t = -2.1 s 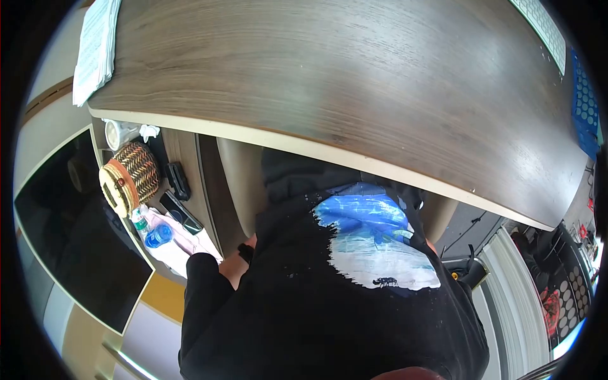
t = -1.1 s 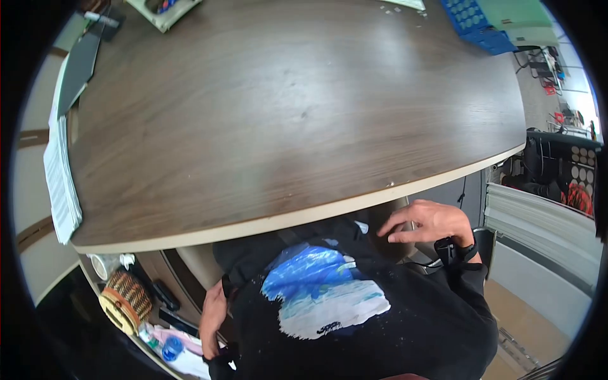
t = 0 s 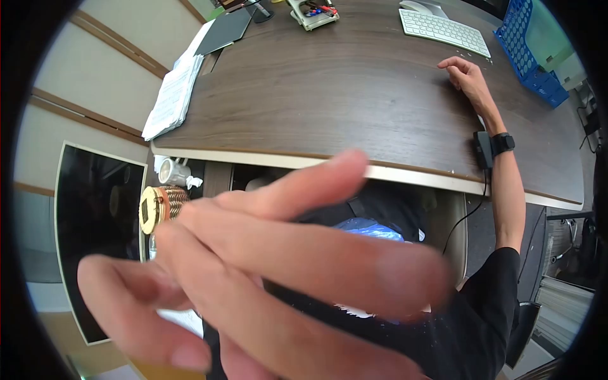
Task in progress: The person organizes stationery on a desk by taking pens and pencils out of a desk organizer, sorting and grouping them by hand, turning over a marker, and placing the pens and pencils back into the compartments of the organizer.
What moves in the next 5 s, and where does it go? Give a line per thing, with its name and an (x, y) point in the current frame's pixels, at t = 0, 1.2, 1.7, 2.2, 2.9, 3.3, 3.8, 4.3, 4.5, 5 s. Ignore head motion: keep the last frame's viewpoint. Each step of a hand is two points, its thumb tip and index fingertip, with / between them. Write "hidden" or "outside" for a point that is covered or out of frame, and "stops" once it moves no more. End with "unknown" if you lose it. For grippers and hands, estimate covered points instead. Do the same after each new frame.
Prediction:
bunch of red, blue and black pens: (321, 10) (321, 10) (321, 10) (321, 10) hidden hidden (323, 12) (330, 8) (335, 6) (389, 39)
left hand: outside/(203, 332) (283, 104)/(278, 95) (294, 75)/(285, 50) (330, 28)/(332, 1) (333, 22)/(338, 13) (332, 20)/(335, 10) (336, 7)/(332, 7) outside/(326, 1) outside outside/(394, 8)
right hand: (448, 67)/(439, 68) (453, 65)/(449, 59) (451, 66)/(447, 61) (453, 80)/(448, 74) (445, 89)/(441, 85) (446, 88)/(442, 83) (447, 87)/(442, 82) (447, 76)/(443, 73) (422, 69)/(421, 52) (376, 65)/(378, 62)

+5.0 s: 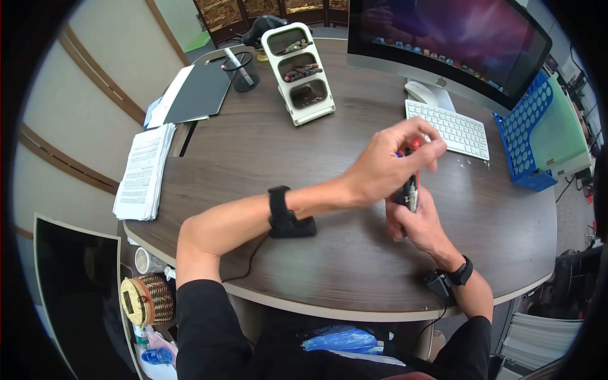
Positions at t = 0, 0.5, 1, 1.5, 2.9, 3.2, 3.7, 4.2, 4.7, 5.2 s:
bunch of red, blue and black pens: (409, 179) (417, 183) (416, 186) (373, 205) (361, 219) stops
bunch of natural wood pencils: (303, 72) (303, 72) (308, 72) (312, 71) (312, 61) (322, 71) (394, 170) (391, 176) (395, 148) (383, 165)
left hand: (434, 137)/(431, 149) (309, 85)/(311, 63) (322, 79)/(323, 68) (322, 75)/(320, 63) (321, 59)/(320, 54) (331, 62)/(331, 53) (406, 134)/(400, 131) (403, 145)/(396, 141) (329, 88)/(332, 67) (286, 79)/(271, 43)
right hand: (387, 207)/(387, 197) (406, 185)/(408, 195) (403, 195)/(405, 202) (379, 218)/(386, 204) (373, 205)/(384, 175) (381, 185)/(392, 160) (401, 172)/(376, 149) (386, 183)/(383, 184) (401, 169)/(409, 150) (386, 180)/(391, 157)

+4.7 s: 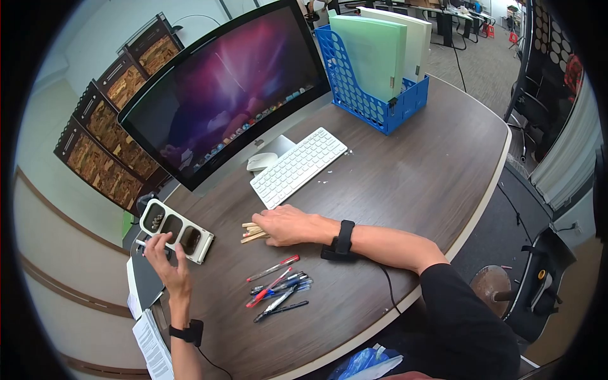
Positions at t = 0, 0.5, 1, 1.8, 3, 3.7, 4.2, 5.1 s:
bunch of red, blue and black pens: (280, 287) (280, 287) (280, 287) (280, 287) (283, 263) (280, 255) (280, 263) (290, 273)
bunch of natural wood pencils: (257, 231) (264, 246) (260, 265) (266, 270) hidden (279, 267) (281, 267) (284, 278)
bunch of yellow and dark pencils: (157, 220) (157, 220) (157, 220) (233, 250) (266, 254) (232, 268) (265, 264) (273, 280)
left hand: (178, 246)/(169, 235) (167, 250)/(142, 238) (169, 222)/(152, 206) (229, 255)/(225, 245) (275, 284)/(260, 245) (289, 287)/(258, 241) (288, 292)/(256, 254) (293, 303)/(254, 259)
right hand: (269, 241)/(264, 224) (270, 256)/(261, 238) (264, 275)/(251, 256) (266, 255)/(264, 246) (286, 283)/(262, 244) (274, 250)/(272, 241) (287, 281)/(264, 254) (287, 270)/(276, 255)

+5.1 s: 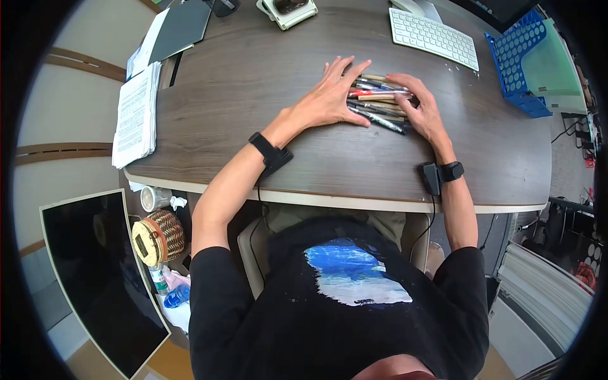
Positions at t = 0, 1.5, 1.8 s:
bunch of red, blue and black pens: (377, 103) (372, 84) (353, 79)
bunch of natural wood pencils: (380, 103) (372, 93) (361, 88)
bunch of yellow and dark pencils: (372, 95) (355, 78) (341, 71)
left hand: (368, 130)/(370, 64) (355, 105)/(354, 47) (342, 109)/(341, 50)
right hand: (393, 99)/(389, 79) (384, 109)/(386, 78) (362, 112)/(370, 71)

